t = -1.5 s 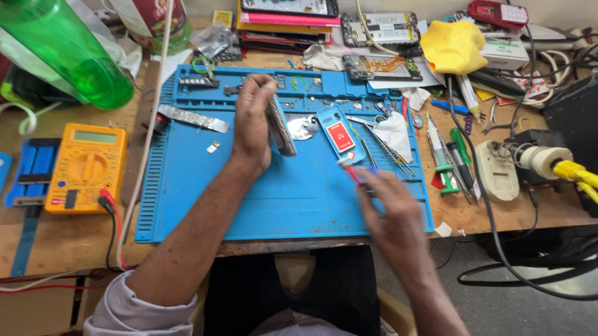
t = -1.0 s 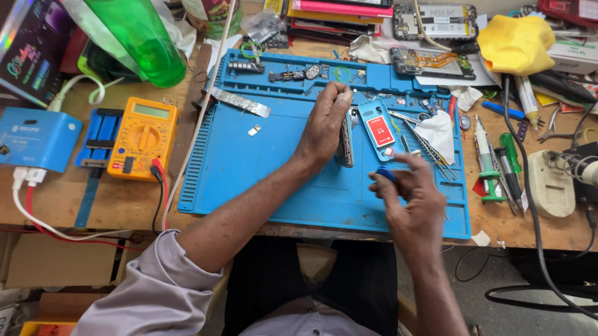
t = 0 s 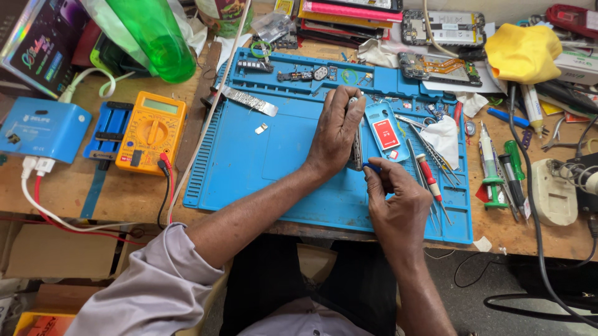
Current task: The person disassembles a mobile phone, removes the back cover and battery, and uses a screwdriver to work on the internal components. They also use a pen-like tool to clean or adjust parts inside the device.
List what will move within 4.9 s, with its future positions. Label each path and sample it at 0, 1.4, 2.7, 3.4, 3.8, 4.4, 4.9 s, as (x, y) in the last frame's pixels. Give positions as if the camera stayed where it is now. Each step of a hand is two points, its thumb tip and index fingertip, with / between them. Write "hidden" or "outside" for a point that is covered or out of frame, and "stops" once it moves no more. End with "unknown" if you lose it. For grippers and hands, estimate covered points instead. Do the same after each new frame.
blue pry pick: (370, 167) hidden (381, 167) (371, 174) (370, 174) (370, 162) (369, 131)
left hand: (361, 100)/(360, 99) (361, 111)/(369, 114) (349, 96)/(357, 114) (348, 95)/(356, 115) (349, 97)/(357, 117) (350, 100)/(359, 120) (353, 105)/(360, 122)
right hand: (366, 172)/(372, 159) (369, 128)/(374, 122) (377, 171)/(390, 157) (369, 178)/(376, 169) (366, 177)/(375, 170) (367, 162)/(374, 157) (366, 130)/(374, 129)

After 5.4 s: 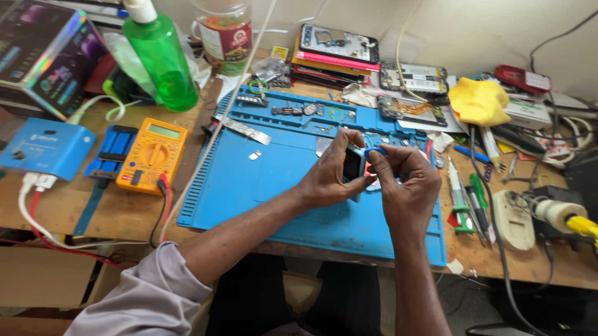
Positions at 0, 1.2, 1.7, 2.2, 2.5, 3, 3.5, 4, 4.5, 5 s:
keypad phone body: (354, 166) (364, 176) (368, 176) (367, 174) (367, 175) (374, 193) (362, 195) (362, 195) (362, 195) (351, 158)
light blue phone front cover: (353, 166) (364, 176) (368, 176) (367, 174) (367, 175) (374, 196) (362, 197) (362, 197) (362, 197) (351, 158)
blue pry pick: (376, 151) (381, 170) (384, 167) (379, 162) (377, 158) (390, 183) (390, 201) (387, 201) (382, 199) hidden
left hand: (372, 180)/(361, 143) (374, 189)/(379, 157) (374, 190)/(379, 157) (375, 190)/(378, 150) (377, 188)/(377, 141) (370, 204)/(374, 182) (354, 207)/(358, 188) (352, 210)/(354, 188) (356, 208)/(355, 187) (343, 137)/(364, 131)
right hand: (373, 154)/(380, 149) (380, 175)/(386, 171) (383, 170)/(388, 160) (376, 167)/(383, 159) (375, 164)/(381, 156) (392, 185)/(400, 178) (388, 204)/(396, 196) (386, 205)/(391, 198) (388, 203)/(392, 196) (379, 195)/(391, 169)

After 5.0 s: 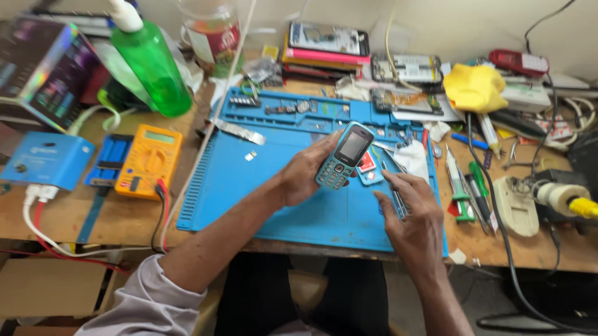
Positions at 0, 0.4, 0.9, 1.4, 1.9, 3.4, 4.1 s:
keypad phone body: (345, 156) (343, 145) (344, 147) (344, 144) (336, 145) (316, 179) (335, 184)
light blue phone front cover: (345, 156) (345, 145) (346, 147) (347, 143) (338, 144) (317, 179) (340, 183)
blue pry pick: hidden hidden hidden hidden hidden (390, 197) (364, 195)
left hand: (334, 135)/(357, 129) (341, 141)/(342, 107) (346, 147)/(346, 111) (347, 145)/(344, 108) (341, 138)/(336, 110) (317, 191)/(313, 157) (340, 204)/(339, 170)
right hand: (374, 192)/(384, 165) (343, 170)/(352, 144) (344, 178)/(352, 151) (350, 173)/(353, 149) (346, 180)/(346, 155) (386, 204)/(390, 190) (367, 199)/(368, 187)

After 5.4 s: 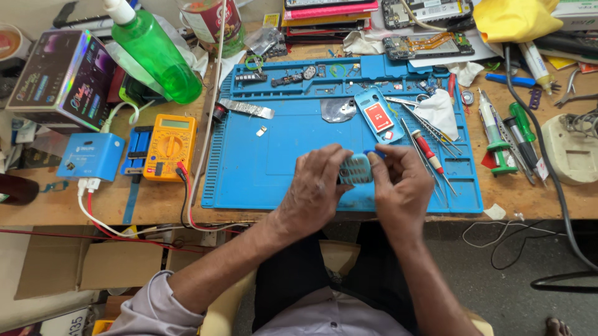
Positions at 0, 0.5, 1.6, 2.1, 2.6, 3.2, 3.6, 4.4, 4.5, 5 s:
keypad phone body: (351, 170) (345, 159) (347, 162) (349, 164) (347, 163) (353, 165) (354, 166) (355, 174) (349, 170) (347, 164)
light blue phone front cover: (354, 170) (349, 158) (350, 163) (351, 163) (351, 162) (357, 165) (357, 166) (358, 177) (353, 171) (351, 167)
blue pry pick: (374, 154) (377, 169) (377, 172) (373, 168) (371, 163) (392, 165) (384, 170) (379, 166) (376, 168) (371, 171)
left hand: (350, 185)/(348, 149) (350, 180)/(342, 141) (350, 183)/(343, 145) (348, 183)/(345, 146) (345, 181)/(344, 146) (350, 185)/(355, 145) (350, 186)/(355, 150) (344, 180)/(356, 156) (327, 165)/(349, 150) (337, 169)/(344, 155)
right hand: (371, 157)/(377, 149) (381, 169)/(382, 160) (378, 171)/(382, 166) (376, 165)/(381, 160) (373, 159)/(379, 156) (390, 168)/(396, 155) (382, 173)/(389, 163) (374, 172)/(379, 160) (373, 173)/(375, 161) (371, 174)/(369, 163)

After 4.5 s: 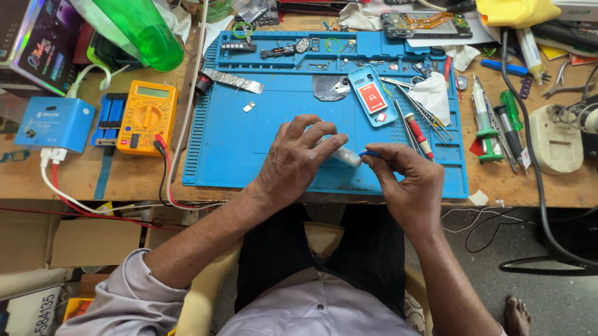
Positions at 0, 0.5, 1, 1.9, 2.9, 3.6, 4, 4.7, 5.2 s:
keypad phone body: (343, 155) (341, 149) (338, 150) (326, 108) (310, 61) (296, 67) (295, 66) (288, 65) (289, 93)
light blue phone front cover: (346, 157) (342, 152) (340, 152) (317, 160) stops
white tissue: (431, 97) (431, 97) (431, 97) (431, 97) (431, 97) (428, 95) (310, 73) (313, 75) (284, 46)
left hand: (320, 149)/(344, 134) (330, 154)/(338, 140) (332, 152)/(341, 135) (329, 87)/(326, 100) (283, 37)/(314, 32) (265, 42)/(300, 21) (264, 41)/(295, 16) (253, 42)/(283, 15) (275, 51)/(302, 34)
right hand: (368, 159)/(371, 146) (365, 160)/(365, 149) (358, 161)/(356, 153) (349, 116)/(346, 78) (466, 86)/(471, 82) (433, 95)/(441, 91) (325, 113)/(315, 82) (313, 127)/(329, 78) (272, 131)/(296, 58)

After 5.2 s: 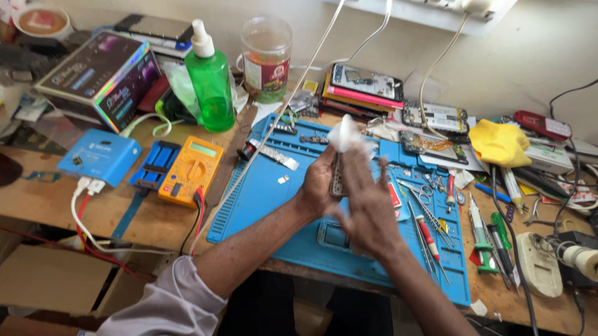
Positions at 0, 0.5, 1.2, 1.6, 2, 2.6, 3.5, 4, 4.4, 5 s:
keypad phone body: (337, 171) (344, 152) (349, 157) (353, 165) (360, 177) (356, 173) (347, 164) (349, 162) (365, 164) (368, 167)
white tissue: (349, 136) (343, 174) (375, 167) (368, 158) (382, 154) (417, 139) (457, 180) stops
metal tweezers: (421, 243) (421, 243) (421, 243) (421, 243) (421, 243) (421, 243) (421, 243) (421, 243) (426, 228) (501, 177)
left hand: (333, 135)/(361, 130) (328, 128)/(357, 116) (332, 132)/(362, 123) (343, 138)/(376, 135) (352, 145)/(380, 151) (349, 143)/(372, 134) (334, 135)/(361, 130) (336, 135)/(363, 135) (357, 134)/(381, 137) (353, 135)/(383, 149)
right hand: (323, 201)/(352, 146) (310, 246)/(336, 180) (374, 185)/(382, 168) (368, 178)/(360, 165) (392, 153)/(392, 142) (431, 139)/(433, 132) (381, 175)/(380, 168) (445, 226)/(447, 220) (433, 251)/(439, 236) (467, 191)/(491, 175)

